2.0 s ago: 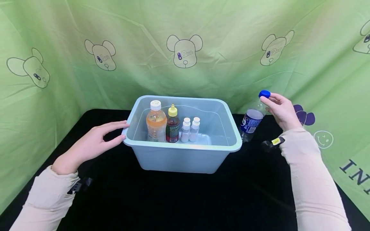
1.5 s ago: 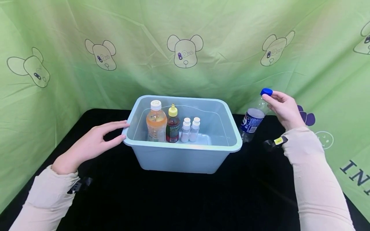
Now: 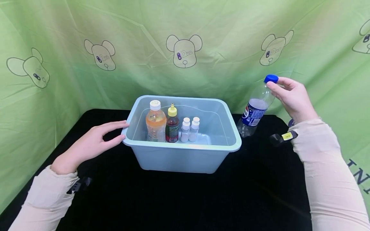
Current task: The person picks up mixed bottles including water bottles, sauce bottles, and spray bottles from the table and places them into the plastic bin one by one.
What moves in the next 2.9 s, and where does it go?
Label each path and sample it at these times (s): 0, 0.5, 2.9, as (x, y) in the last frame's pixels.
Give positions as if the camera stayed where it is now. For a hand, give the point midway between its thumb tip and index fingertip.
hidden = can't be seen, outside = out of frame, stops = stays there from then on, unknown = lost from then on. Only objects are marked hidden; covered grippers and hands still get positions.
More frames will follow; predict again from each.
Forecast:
clear Pepsi bottle with blue cap: (255, 110) (258, 108) (267, 91)
right hand: (279, 83) (281, 80) (300, 54)

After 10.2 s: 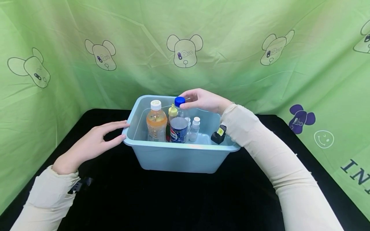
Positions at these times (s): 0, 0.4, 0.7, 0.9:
right hand: (189, 105) (189, 105) (190, 103) (193, 97)

